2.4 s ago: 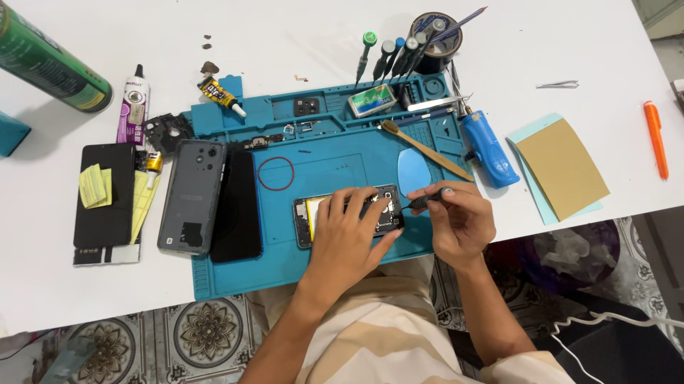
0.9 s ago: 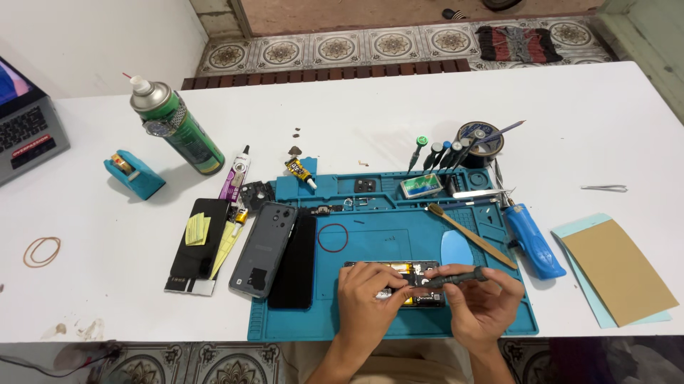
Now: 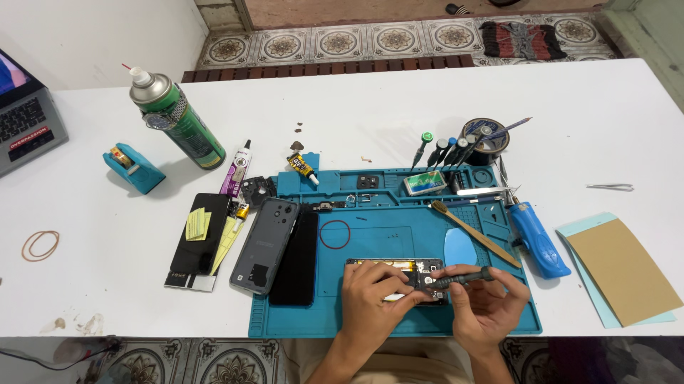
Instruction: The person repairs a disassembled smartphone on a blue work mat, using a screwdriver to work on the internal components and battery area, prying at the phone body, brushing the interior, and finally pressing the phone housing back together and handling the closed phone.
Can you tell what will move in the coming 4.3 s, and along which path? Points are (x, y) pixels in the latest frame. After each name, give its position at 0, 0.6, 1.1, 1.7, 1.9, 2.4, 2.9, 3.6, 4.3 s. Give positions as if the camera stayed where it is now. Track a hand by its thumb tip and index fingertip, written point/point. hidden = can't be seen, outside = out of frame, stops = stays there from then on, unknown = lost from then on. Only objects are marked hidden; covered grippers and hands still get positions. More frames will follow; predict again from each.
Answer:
left hand: (425, 299)/(409, 293) (424, 301)/(406, 294) (427, 301)/(406, 294) (427, 301)/(406, 293) (429, 303)/(408, 293) (415, 290)/(414, 281) (423, 297)/(408, 288) (420, 295)/(407, 288) (422, 302)/(409, 294)
right hand: (455, 282)/(489, 266) (453, 285)/(486, 268) (452, 284)/(485, 267) (450, 285)/(484, 268) (453, 284)/(486, 268) (464, 278)/(500, 265) (453, 283)/(489, 268) (450, 283)/(485, 269) (453, 293)/(492, 280)

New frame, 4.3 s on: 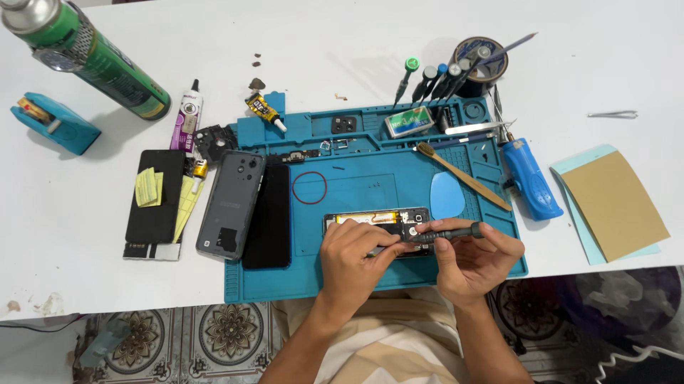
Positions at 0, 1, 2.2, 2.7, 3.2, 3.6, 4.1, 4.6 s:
dark grey precision screwdriver: (444, 235) (439, 236) (441, 235) (444, 229) (458, 216) (455, 215) (450, 220) (448, 221)
left hand: (407, 249)/(393, 242) (405, 250)/(392, 243) (406, 250)/(393, 242) (413, 250)/(398, 237) (419, 258)/(398, 229) (419, 259)/(399, 234) stops
right hand: (439, 238)/(479, 225) (434, 241)/(475, 227) (437, 238)/(477, 223) (440, 233)/(480, 219) (453, 217)/(493, 207) (448, 217)/(478, 205) (442, 221)/(468, 208) (437, 223)/(462, 209)

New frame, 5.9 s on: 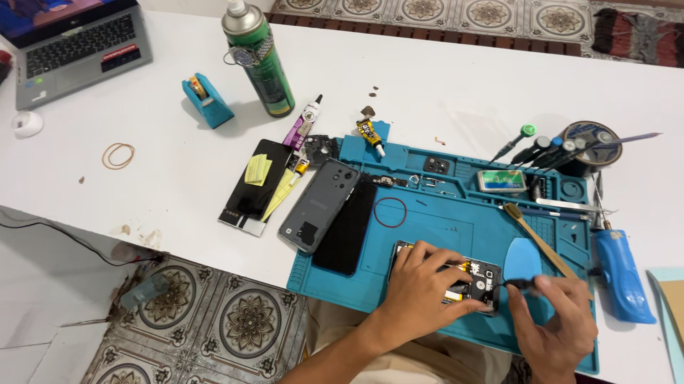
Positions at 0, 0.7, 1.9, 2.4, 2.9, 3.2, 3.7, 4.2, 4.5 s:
dark grey precision screwdriver: (517, 284) (504, 284) (505, 270) (519, 271) (520, 268) (520, 269) (538, 277) (513, 290) (488, 290)
left hand: (483, 312)/(464, 284) (470, 309)/(454, 282) (415, 209)/(427, 193) (453, 224)/(446, 216) (454, 226)/(449, 221) (453, 222)/(447, 220) (496, 259)/(484, 257) (448, 258)/(451, 268) (430, 248)/(435, 267)
right hand: (510, 288)/(543, 272) (495, 287)/(521, 274) (503, 278)/(520, 262) (515, 278)/(543, 264) (519, 273)/(540, 262) (518, 270)/(545, 263) (539, 280)/(586, 285) (511, 295)/(563, 312) (494, 299)/(543, 313)

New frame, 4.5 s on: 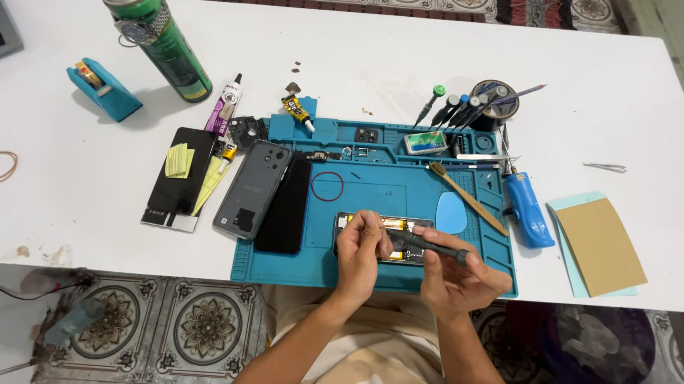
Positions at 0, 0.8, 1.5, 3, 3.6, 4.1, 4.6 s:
dark grey precision screwdriver: (425, 244) (426, 246) (428, 247) (433, 215) (425, 214) (423, 211) (416, 213)
left hand: (372, 216)/(379, 234) (373, 218)/(378, 237) (375, 221)/(382, 235) (365, 230)/(387, 222) (365, 229)/(393, 229) stops
right hand: (432, 252)/(472, 255) (429, 254)/(467, 256) (431, 252)/(469, 256) (430, 217)/(450, 204) (423, 225)/(437, 206) (418, 222)/(431, 202) (415, 223)/(425, 206)

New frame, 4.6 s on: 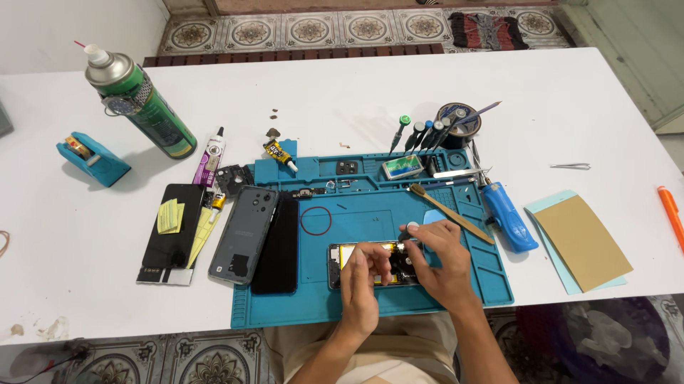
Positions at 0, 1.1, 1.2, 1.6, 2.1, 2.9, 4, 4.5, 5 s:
dark grey precision screwdriver: (405, 235) (400, 230) (401, 231) (403, 229) (405, 228) (428, 266) (433, 262) (430, 281) (444, 282)
left hand: (358, 254)/(386, 258) (346, 223)/(344, 215) (350, 226)/(349, 217) (373, 220)/(366, 212) (371, 212)/(365, 214) (367, 248)/(376, 264) (379, 258)/(391, 257) (366, 263)/(385, 250) (388, 264)/(391, 258)
right hand: (406, 244)/(412, 226) (399, 242)/(405, 220) (401, 240)/(406, 220) (401, 238)/(411, 219) (403, 237)/(413, 215) (426, 274)/(469, 274) (425, 273)/(470, 261) (424, 286)/(454, 274) (435, 287)/(471, 278)

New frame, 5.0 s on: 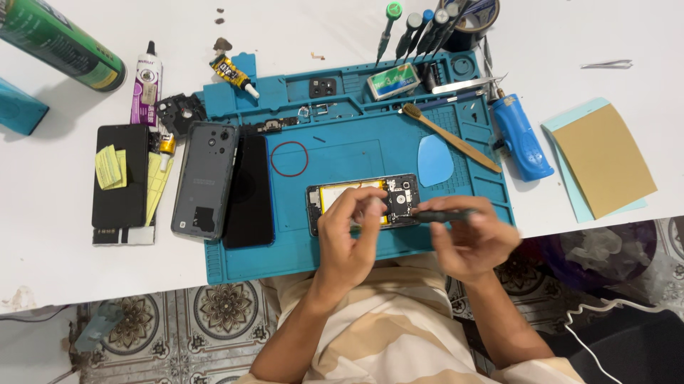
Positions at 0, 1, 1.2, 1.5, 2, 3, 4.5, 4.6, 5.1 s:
dark grey precision screwdriver: (440, 215) (454, 211) (439, 216) (424, 219) (417, 221) (430, 193) (446, 208) stops
left hand: (378, 201)/(382, 192) (414, 227)/(407, 215) (383, 221)/(379, 177) (357, 223)/(375, 184) (358, 222)/(381, 189) (361, 219)/(384, 190) (412, 228)/(392, 221) stops
right hand: (431, 220)/(472, 212) (448, 217)/(496, 204) (433, 223)/(472, 209) (416, 226)/(443, 214) (412, 229)/(433, 215) (425, 199)/(453, 170) (443, 214)/(487, 196) stops

